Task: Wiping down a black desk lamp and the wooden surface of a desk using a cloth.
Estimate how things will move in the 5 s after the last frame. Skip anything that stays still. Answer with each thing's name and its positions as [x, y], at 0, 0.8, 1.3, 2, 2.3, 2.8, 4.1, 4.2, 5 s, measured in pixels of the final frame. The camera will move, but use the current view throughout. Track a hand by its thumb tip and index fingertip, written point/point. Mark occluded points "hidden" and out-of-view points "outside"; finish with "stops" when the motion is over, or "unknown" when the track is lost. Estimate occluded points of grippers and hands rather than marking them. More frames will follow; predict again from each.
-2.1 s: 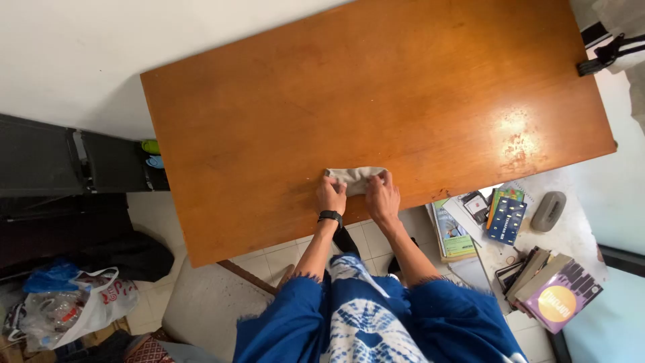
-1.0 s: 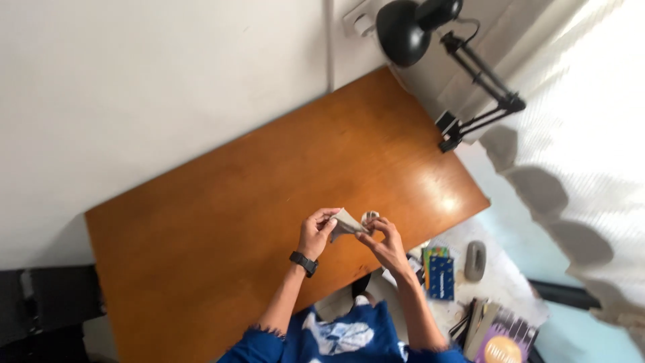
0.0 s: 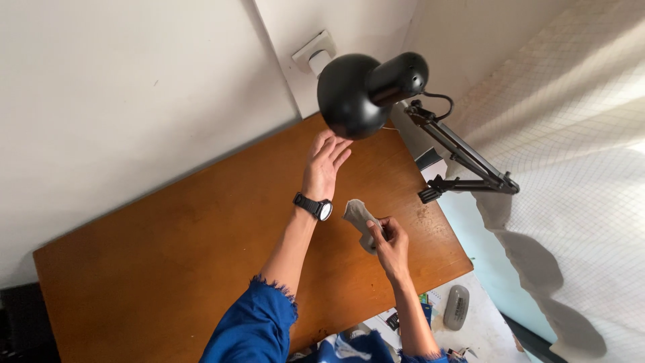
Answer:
beige cleaning cloth: [362, 221] [364, 321] [439, 315] [371, 262] [397, 204] [371, 226] [363, 267] [369, 245] [400, 247]
black swing-arm desk lamp: [371, 91] [365, 210] [394, 234] [390, 227] [386, 230] [402, 219] [395, 231] [397, 232] [409, 232]
left hand: [331, 139]/[337, 133] [333, 241]/[360, 234] [370, 263]/[384, 261] [303, 246]/[356, 238] [324, 243]/[370, 240] [321, 253]/[349, 275] [351, 264]/[356, 236] [360, 240]/[367, 214] [410, 271]/[394, 231]
right hand: [371, 222]/[374, 231] [369, 330]/[373, 335] [442, 332]/[444, 333] [335, 309]/[334, 277] [361, 242]/[364, 204] [351, 274]/[356, 239] [422, 258]/[398, 241] [423, 258]/[401, 242] [438, 264]/[414, 243]

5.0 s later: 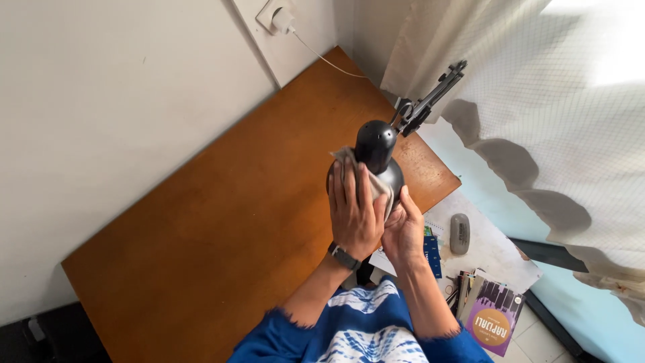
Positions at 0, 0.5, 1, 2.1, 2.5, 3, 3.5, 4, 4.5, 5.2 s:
beige cleaning cloth: [369, 177] [339, 171] [370, 189] [393, 158] [380, 164] [360, 175] [362, 180] [363, 185] [337, 146] hidden
black swing-arm desk lamp: [374, 162] [363, 173] [369, 162] [362, 168] [358, 169] [356, 160] [343, 182] [354, 163] [353, 170] [345, 154]
left hand: [382, 196]/[361, 165] [350, 149]/[362, 156] [364, 216]/[356, 176] [334, 195]/[327, 186] [330, 196]/[323, 188] [330, 197]/[322, 190] [330, 197]/[322, 190] [301, 190]/[316, 186] [310, 196]/[314, 192] [331, 185]/[305, 146]
right hand: [407, 186]/[384, 175] [397, 192]/[380, 188] [382, 209]/[392, 193] [396, 169]/[394, 162] [364, 143]/[341, 144] [358, 197]/[367, 172] [326, 147]/[332, 132] [370, 203]/[367, 181] [365, 171]/[357, 166] [327, 182]/[334, 166]

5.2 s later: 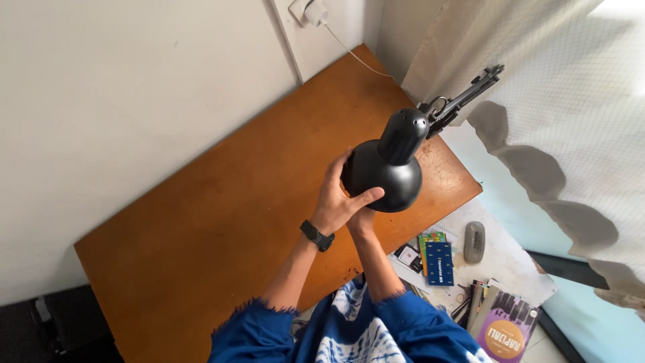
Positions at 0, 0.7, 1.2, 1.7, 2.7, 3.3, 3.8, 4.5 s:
beige cleaning cloth: hidden hidden hidden [423, 231] hidden [441, 231] [444, 157] [400, 199]
black swing-arm desk lamp: [392, 159] [419, 178] [429, 178] [428, 175] [424, 185] [414, 183] [410, 176] [411, 175]
left hand: [377, 190]/[349, 148] [378, 193]/[357, 156] [407, 200]/[388, 161] [405, 193]/[386, 159] [403, 203]/[382, 172] [391, 203]/[372, 172] [388, 196]/[372, 178] [370, 192]/[367, 180]
right hand: [364, 186]/[370, 170] [431, 237]/[438, 206] [477, 235]/[454, 194] [486, 229]/[442, 188] [487, 206]/[449, 179] [451, 221]/[438, 204] [446, 175]/[440, 153] [392, 228]/[390, 202]

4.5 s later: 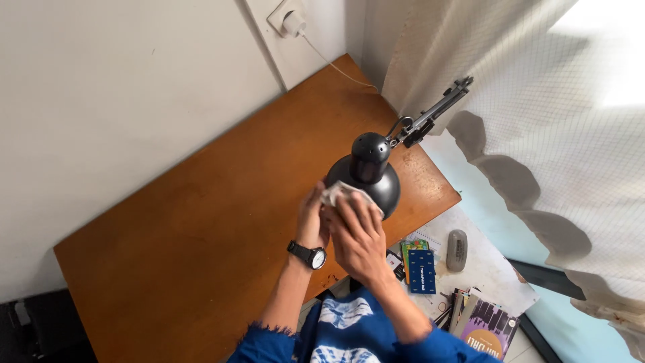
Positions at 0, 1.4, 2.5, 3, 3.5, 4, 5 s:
beige cleaning cloth: [348, 196] [382, 167] [311, 172] [341, 178] [350, 153] [409, 61] [370, 95]
black swing-arm desk lamp: [368, 173] [359, 167] [361, 166] [356, 160] [350, 143] [344, 135] [345, 136]
left hand: [326, 189]/[328, 178] [314, 177]/[324, 167] [308, 190]/[323, 182] [303, 181]/[320, 178] [308, 159]/[315, 152] [316, 140]/[296, 122] [357, 142]/[328, 103]
right hand: [341, 224]/[338, 198] [377, 188]/[384, 165] [315, 204]/[308, 175] [338, 197]/[333, 176] [365, 172]/[367, 142] [427, 89]/[429, 66] [381, 118]/[366, 100]

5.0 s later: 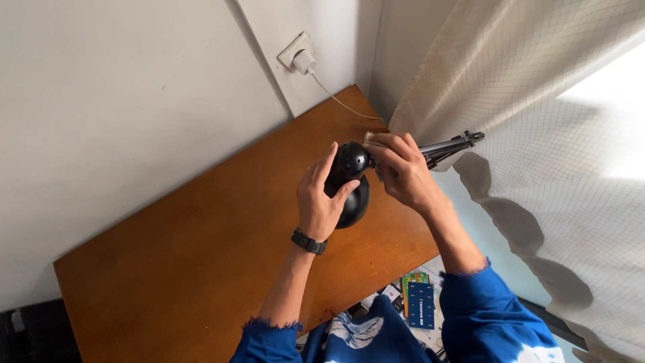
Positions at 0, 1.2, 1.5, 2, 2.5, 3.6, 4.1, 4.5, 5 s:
beige cleaning cloth: [374, 140] [377, 151] [435, 161] [462, 146] [486, 133] [394, 151] [422, 146] [451, 151] [410, 162]
black swing-arm desk lamp: [347, 175] [352, 173] [356, 160] [357, 156] [355, 156] [351, 160] [353, 154] [352, 156] [347, 161]
left hand: [357, 182]/[333, 143] [358, 177]/[337, 141] [363, 161]/[342, 124] [402, 183]/[401, 171] [401, 159]/[390, 146] [397, 172]/[388, 159] [395, 174]/[384, 162] [393, 170]/[382, 155] [385, 177]/[378, 165]
right hand: [383, 162]/[370, 144] [380, 184]/[369, 172] [457, 159]/[460, 149] [471, 133]/[466, 124] [496, 155]/[500, 135] [402, 161]/[398, 149] [411, 156]/[419, 144] [453, 154]/[464, 144] [411, 161]/[409, 157]

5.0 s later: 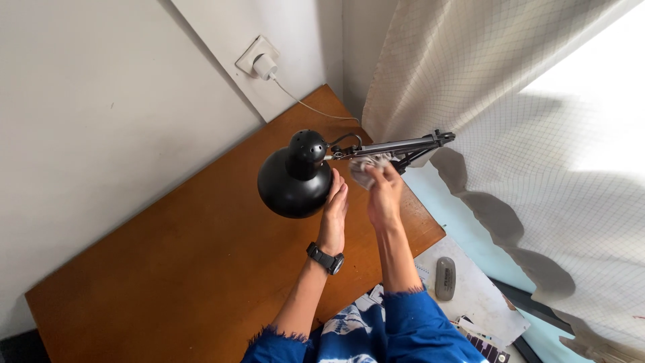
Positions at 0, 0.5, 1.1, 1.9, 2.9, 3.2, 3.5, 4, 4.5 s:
beige cleaning cloth: [369, 168] [336, 167] [336, 165] [374, 130] [429, 157] [437, 149] [419, 162] [420, 156] [381, 152]
left hand: [340, 189]/[337, 172] [331, 194]/[344, 180] [321, 197]/[336, 194] [359, 159]/[364, 150] [391, 151]/[386, 146] [390, 151]/[386, 143] [392, 154]/[387, 143] [391, 155]/[385, 142] [384, 160]/[375, 140]
right hand: [369, 167]/[367, 163] [333, 175]/[326, 172] [338, 188]/[333, 167] [377, 134]/[372, 140] [443, 147]/[436, 143] [458, 135]/[444, 137] [432, 151]/[424, 144] [426, 150]/[428, 147] [404, 152]/[404, 148]

